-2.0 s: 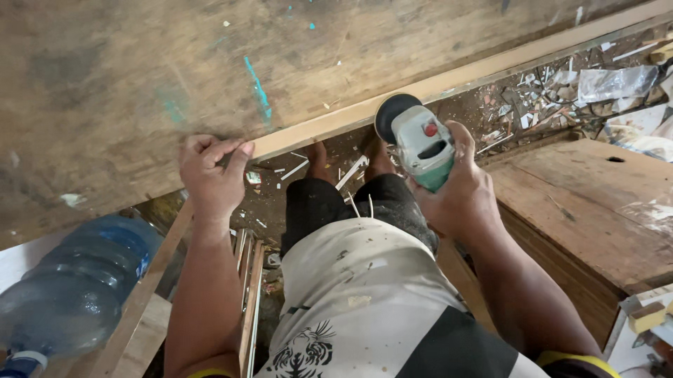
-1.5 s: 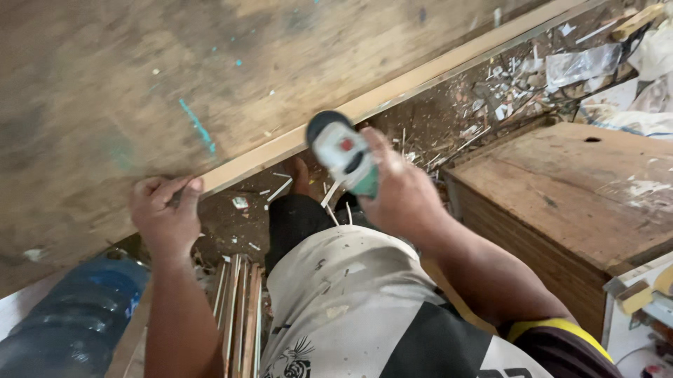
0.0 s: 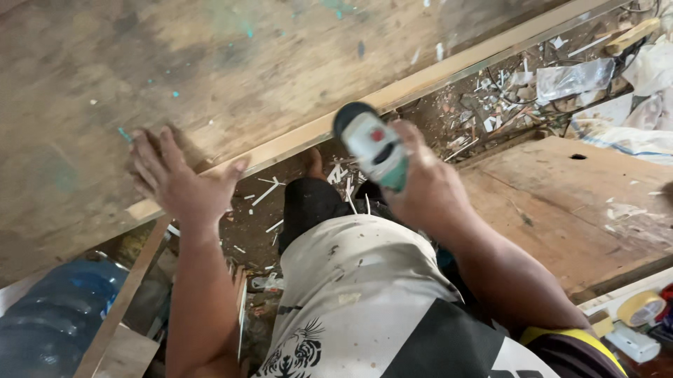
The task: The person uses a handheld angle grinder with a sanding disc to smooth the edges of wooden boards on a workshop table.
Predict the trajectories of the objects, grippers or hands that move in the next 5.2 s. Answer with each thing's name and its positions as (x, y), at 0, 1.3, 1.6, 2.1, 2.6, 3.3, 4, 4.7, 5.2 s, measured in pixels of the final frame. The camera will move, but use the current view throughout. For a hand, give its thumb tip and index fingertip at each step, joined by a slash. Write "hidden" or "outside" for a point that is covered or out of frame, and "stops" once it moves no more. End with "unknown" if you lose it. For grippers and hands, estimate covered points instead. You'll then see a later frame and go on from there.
grey and green angle grinder: (375, 147) (362, 155) (467, 114) (481, 101) (650, 35) (437, 116) (537, 79) outside (669, 16)
long thin light wooden strip: (397, 91) (389, 95) (387, 96) (403, 88) (452, 67) (446, 67) (459, 69) (515, 40) (518, 40)
left hand: (248, 157)/(165, 129) (250, 156)/(164, 125) (252, 156)/(165, 124) (305, 87)/(248, 72) (308, 83)/(249, 72) (306, 80)/(248, 70) (394, 44)/(327, 37) (435, 31)/(378, 12) (443, 24)/(379, 6)
right hand: (382, 190)/(390, 128) (387, 186)/(377, 131) (458, 155)/(496, 88) (487, 146)/(502, 80) (617, 78)/outside (464, 158)/(462, 90) (544, 119)/(576, 54) outside outside

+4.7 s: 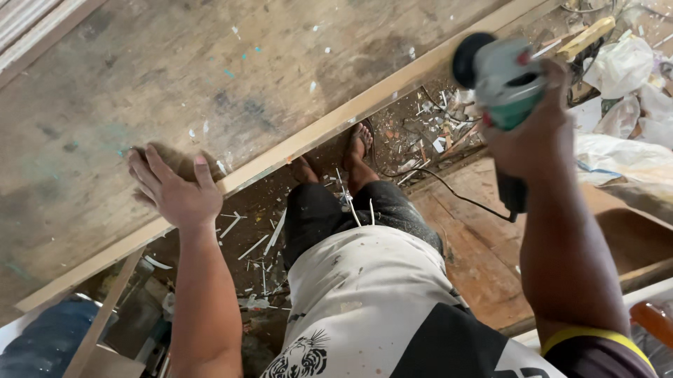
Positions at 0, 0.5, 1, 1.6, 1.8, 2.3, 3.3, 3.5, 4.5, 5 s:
grey and green angle grinder: (508, 86) (375, 138) (402, 127) (599, 46) (533, 86) (307, 176) (532, 61) (487, 80) (503, 73) (527, 54)
long thin light wooden strip: (313, 132) (305, 139) (317, 135) (354, 111) (336, 118) (266, 154) (306, 129) (298, 134) (322, 121) (321, 122)
left hand: (199, 156)/(148, 147) (195, 154)/(146, 143) (198, 158)/(147, 149) (330, 142)/(299, 107) (298, 151)/(282, 140) (182, 161)/(156, 142) (189, 151)/(147, 143) (188, 151)/(146, 142) (188, 151)/(143, 143) (184, 152)/(139, 143)
right hand: (485, 120)/(526, 65) (389, 167)/(395, 111) (416, 170)/(425, 105) (564, 96)/(638, 25) (509, 124)/(567, 61) (332, 210)/(325, 147) (497, 103)/(554, 44) (474, 115)/(517, 54) (490, 111)/(532, 47) (512, 90)/(566, 25)

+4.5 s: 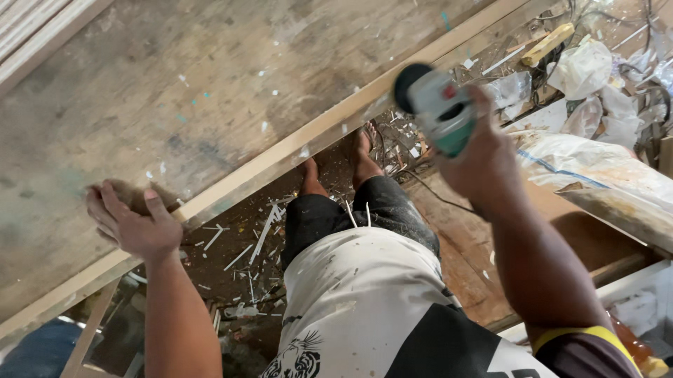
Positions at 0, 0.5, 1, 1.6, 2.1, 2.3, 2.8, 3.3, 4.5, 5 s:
grey and green angle grinder: (441, 111) (462, 92) (297, 181) (460, 94) (605, 6) (492, 62) (363, 139) (616, 7) (377, 134) (549, 45)
long thin light wooden strip: (284, 148) (285, 148) (257, 166) (301, 136) (339, 109) (328, 116) (309, 129) (358, 101) (317, 127) (335, 116)
left hand: (147, 192)/(103, 184) (145, 191)/(99, 184) (147, 190)/(103, 185) (146, 194)/(105, 185) (250, 122)/(217, 113) (248, 120)/(197, 116) (244, 119)/(198, 114) (260, 115)/(207, 111) (246, 128)/(204, 118) (249, 126)/(205, 118)
right hand: (432, 146)/(465, 88) (452, 125)/(495, 66) (331, 212)/(316, 151) (462, 141)/(487, 71) (572, 54)/outside (490, 105)/(525, 62) (394, 174)/(376, 103) (593, 55)/outside (403, 176)/(394, 110) (538, 94)/(576, 15)

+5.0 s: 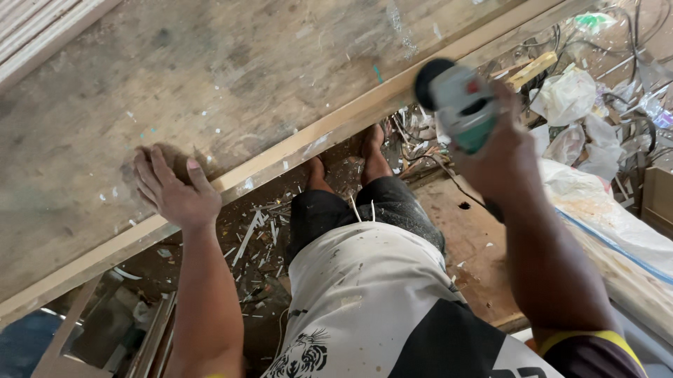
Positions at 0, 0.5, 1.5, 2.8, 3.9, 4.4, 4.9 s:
grey and green angle grinder: (463, 107) (386, 132) (541, 82) (385, 137) (310, 170) (518, 75) (501, 81)
long thin light wooden strip: (284, 148) (270, 154) (300, 141) (284, 144) (270, 151) (306, 131) (313, 129)
left hand: (193, 158)/(154, 147) (184, 161)/(150, 146) (201, 170)/(169, 151) (178, 163)/(136, 153) stops
right hand: (455, 150)/(485, 82) (392, 171)/(428, 110) (513, 124)/(571, 62) (392, 185)/(403, 117) (339, 209)/(327, 143) (508, 121)/(542, 55) (496, 120)/(528, 54)

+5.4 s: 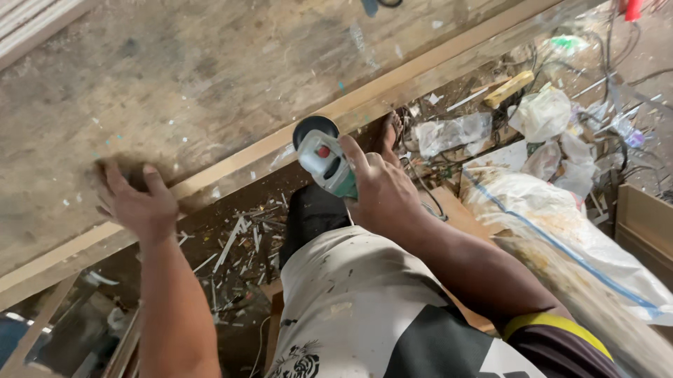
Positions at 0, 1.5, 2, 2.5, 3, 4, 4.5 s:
grey and green angle grinder: (326, 161) (420, 115) (369, 133) (545, 62) (359, 134) (379, 128) (445, 79)
long thin light wooden strip: (279, 141) (307, 120) (313, 118) (318, 117) (306, 120) (301, 111) (323, 99)
left hand: (148, 162)/(106, 149) (231, 114)/(192, 100) (238, 109)/(193, 100) (240, 109)/(192, 103) (234, 113)/(189, 103) (188, 121)/(139, 124) (225, 100)/(172, 99)
right hand: (346, 202)/(343, 139) (420, 156)/(443, 91) (392, 175)/(393, 106) (507, 104)/(563, 43) (389, 178)/(387, 108) (383, 163)/(400, 115) (448, 127)/(466, 54)

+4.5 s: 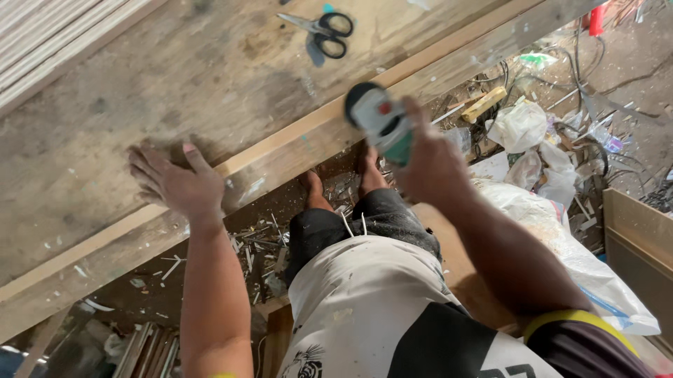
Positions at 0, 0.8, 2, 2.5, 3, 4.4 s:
grey and green angle grinder: (382, 123) (414, 105) (468, 108) (316, 183) (338, 160) (343, 157)
long thin light wooden strip: (284, 136) (275, 139) (288, 138) (261, 162) (274, 154) (265, 156)
left hand: (188, 146)/(139, 147) (180, 143)/(132, 147) (276, 153)/(260, 141) (202, 183)/(174, 167) (183, 158)/(138, 155) (173, 159)/(135, 154)
right hand: (389, 165)/(398, 101) (406, 137)/(436, 83) (451, 141)/(490, 87) (336, 217)/(335, 159) (349, 198)/(349, 139) (351, 192)/(365, 131)

